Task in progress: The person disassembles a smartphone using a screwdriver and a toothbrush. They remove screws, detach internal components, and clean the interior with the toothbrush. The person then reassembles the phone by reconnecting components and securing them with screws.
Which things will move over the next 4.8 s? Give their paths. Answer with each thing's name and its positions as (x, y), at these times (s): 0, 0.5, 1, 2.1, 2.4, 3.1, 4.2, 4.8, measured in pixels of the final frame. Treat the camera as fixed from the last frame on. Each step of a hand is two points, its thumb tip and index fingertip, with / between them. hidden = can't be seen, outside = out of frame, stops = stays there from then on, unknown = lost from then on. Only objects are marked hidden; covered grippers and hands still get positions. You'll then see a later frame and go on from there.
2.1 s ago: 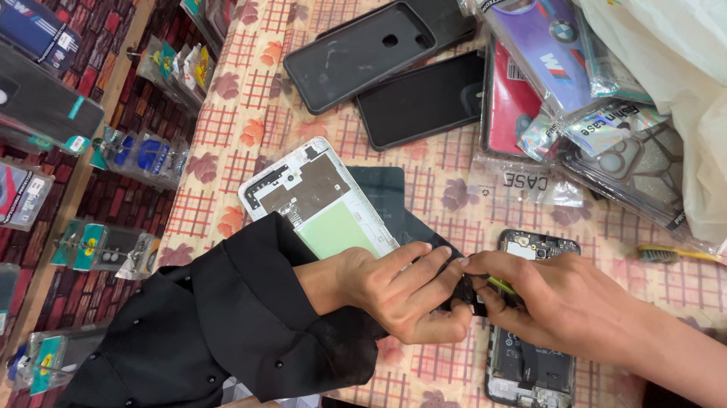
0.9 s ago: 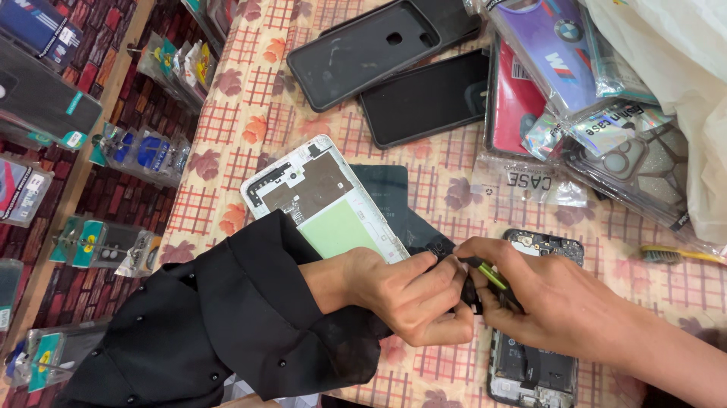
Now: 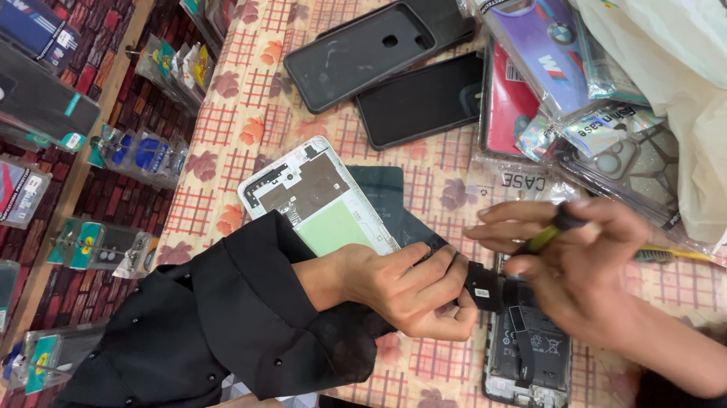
green and black screwdriver: (543, 238) (548, 244) (593, 266) (561, 283) (554, 278) (555, 284) (494, 283) (507, 287)
small black cover plate: (477, 286) (478, 287) (476, 287) (477, 293) (476, 294) (475, 289) (465, 281) (462, 270)
left hand: (457, 288)/(450, 290) (458, 294)/(460, 295) (459, 300)/(463, 296) (460, 309)/(463, 301) (459, 311)/(467, 300) (459, 297)/(461, 294) (455, 287)/(441, 283) (460, 291)/(448, 279)
right hand: (530, 250)/(565, 219) (524, 264)/(580, 232) (539, 295)/(540, 261) (524, 298)/(591, 247) (512, 329)/(527, 256) (533, 285)/(549, 271) (480, 294)/(479, 265) (488, 293)/(476, 260)

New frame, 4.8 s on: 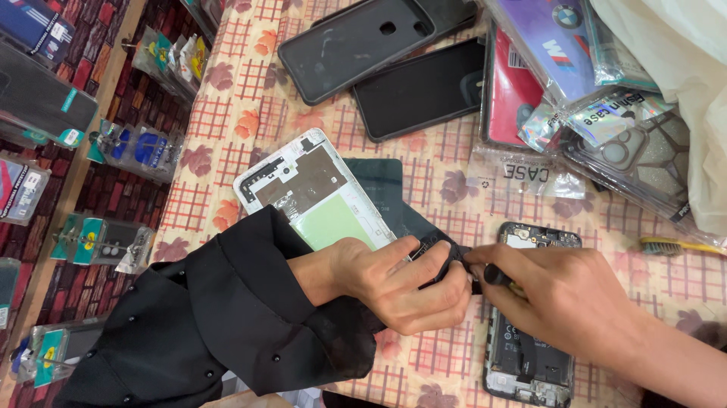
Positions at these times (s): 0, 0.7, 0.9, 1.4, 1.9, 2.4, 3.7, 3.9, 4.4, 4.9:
green and black screwdriver: (509, 283) (510, 250) (521, 237) (633, 223) (700, 318) (673, 335) (618, 327) (620, 327) (593, 315) (614, 291)
small black cover plate: (462, 266) (460, 235) (436, 190) (441, 195) (411, 177) (405, 171) stops
left hand: (460, 289)/(448, 276) (459, 254)/(439, 249) (436, 197)/(428, 198) (420, 199)/(434, 170) (407, 186)/(453, 157) (474, 313)/(490, 267) (461, 387)/(506, 354) (479, 387)/(513, 351) (467, 388)/(513, 356) (473, 389)/(516, 348)
right hand: (490, 289)/(477, 255) (489, 257)/(492, 230) (492, 242)/(492, 212) (607, 211)/(627, 179) (672, 294)/(633, 275) (641, 316)/(609, 303) (604, 323)/(592, 318) (589, 309)/(580, 294) (569, 319)/(557, 297) (583, 284)/(575, 256)

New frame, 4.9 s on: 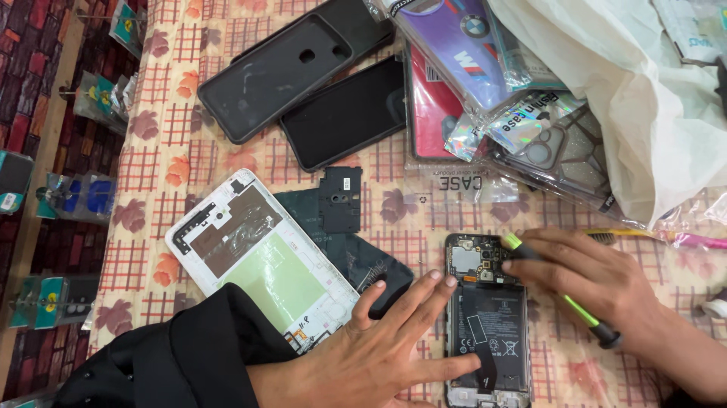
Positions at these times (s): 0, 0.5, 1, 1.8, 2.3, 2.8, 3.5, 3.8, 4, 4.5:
green and black screwdriver: (557, 289) (525, 284) (547, 295) (649, 265) (643, 263) (614, 279) stops
phone motherboard: (482, 258) (476, 257) (524, 272) (608, 298) stops
yellow and pink toothbrush: (670, 238) (670, 238) (670, 238) (670, 238) (670, 238) outside (642, 281) (579, 282) (557, 271) (550, 288)
right hand: (531, 283)/(518, 258) (501, 279)/(494, 252) (515, 292)/(526, 268) (610, 267)/(615, 241) (634, 287)/(646, 262) (647, 234)/(648, 212) (594, 292)/(578, 259) (563, 285)/(530, 255) (566, 287)/(537, 268) (569, 295)/(527, 266)

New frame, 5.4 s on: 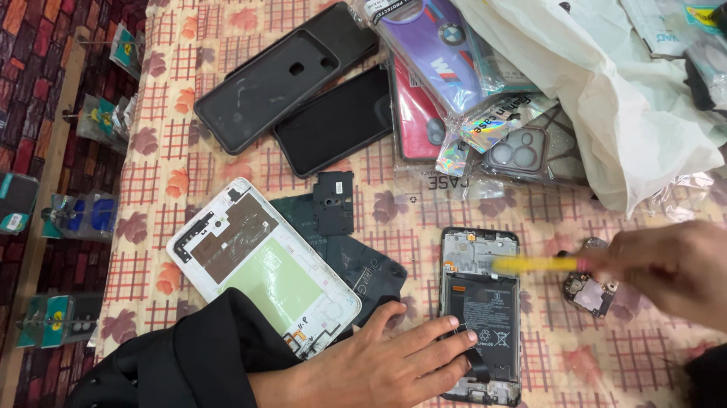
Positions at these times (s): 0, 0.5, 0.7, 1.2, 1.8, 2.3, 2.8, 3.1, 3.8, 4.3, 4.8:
yellow and pink toothbrush: (577, 264) (589, 242) (569, 259) (559, 258) (518, 258) (579, 345) (538, 348) (558, 359) (572, 367) (584, 355) (550, 365)
opened smartphone with battery: (479, 315) (480, 314) (480, 319) (480, 318) (474, 311) (472, 297) (473, 305) (471, 307) (474, 305) stops
left hand: (435, 400)/(454, 363) (437, 394)/(455, 361) (436, 392)/(463, 364) (434, 400)/(464, 357) outside/(462, 351) (427, 399)/(456, 345) (429, 399)/(449, 350) (432, 397)/(451, 348) (429, 401)/(455, 350) (438, 387)/(457, 345) (449, 402)/(464, 348)
right hand: (610, 267)/(581, 265) (612, 250)/(596, 234) (596, 267)/(580, 249) (621, 265)/(586, 232) (575, 269)/(545, 244) (621, 344)/(598, 336) (567, 367)/(553, 352) (585, 359)/(574, 357) (613, 366)/(591, 357) (612, 361)/(584, 349) (558, 371)/(538, 353)

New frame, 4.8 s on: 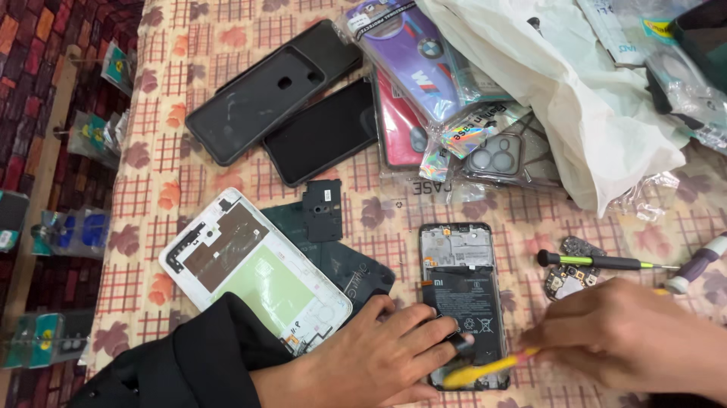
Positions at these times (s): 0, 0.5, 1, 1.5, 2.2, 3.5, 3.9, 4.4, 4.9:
green and black screwdriver: (596, 262) (596, 262) (596, 262) (596, 262) (596, 262) (583, 258) (584, 243) (609, 255) (593, 245)
phone motherboard: (573, 275) (573, 275) (573, 275) (573, 275) (573, 275) (573, 275) (573, 275) (570, 270) (567, 260)
yellow and pink toothbrush: (525, 355) (528, 359) (528, 365) (524, 376) (621, 256) (616, 226) stops
left hand: (436, 403)/(450, 348) (426, 390)/(443, 348) (429, 387)/(446, 346) (429, 368)/(437, 347) (435, 394)/(438, 344) (430, 394)/(441, 344) (431, 398)/(442, 347) (435, 396)/(453, 354) outside/(462, 390)
right hand: (540, 367)/(520, 350) (567, 374)/(530, 352) (565, 376)/(528, 360) (555, 381)/(529, 367) (624, 273)/(595, 256) (577, 284)/(550, 236) (584, 256)/(558, 227) (600, 271)/(556, 249) (586, 257)/(567, 236)

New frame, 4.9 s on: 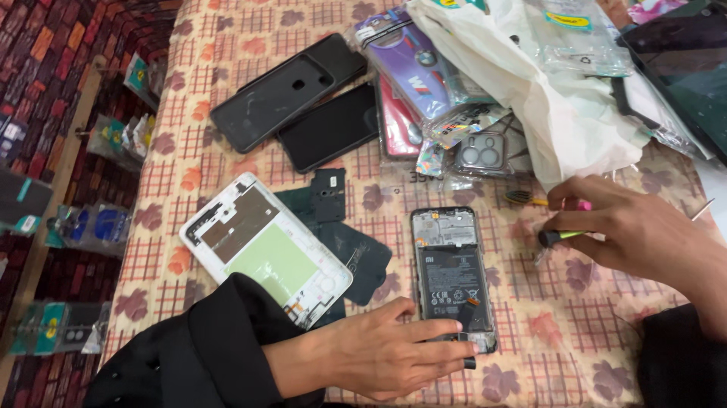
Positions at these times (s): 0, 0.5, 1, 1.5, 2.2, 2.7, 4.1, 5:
green and black screwdriver: (568, 235) (549, 220) (487, 229) (498, 226) (486, 234) (482, 240) (482, 243) (487, 251)
phone motherboard: (545, 247) (483, 228) (446, 247) (450, 245) (446, 250) (442, 248) (442, 243) (454, 241)
opened smartphone with battery: (453, 280) (455, 296) (455, 301) (453, 300) (455, 302) (454, 302) (451, 299) (455, 304)
left hand: (427, 386)/(450, 362) (446, 400)/(448, 367) (432, 371)/(434, 360) (429, 382)/(436, 365) (431, 374)/(436, 363) (427, 377)/(438, 363) (429, 370)/(434, 356) (450, 314)/(446, 263)
right hand: (562, 246)/(546, 227) (512, 232)/(515, 209) (467, 243)/(465, 227) (475, 240)/(472, 226) (468, 245)/(466, 234) (479, 251)/(459, 234) (492, 260)/(467, 237) (477, 269)/(477, 250)

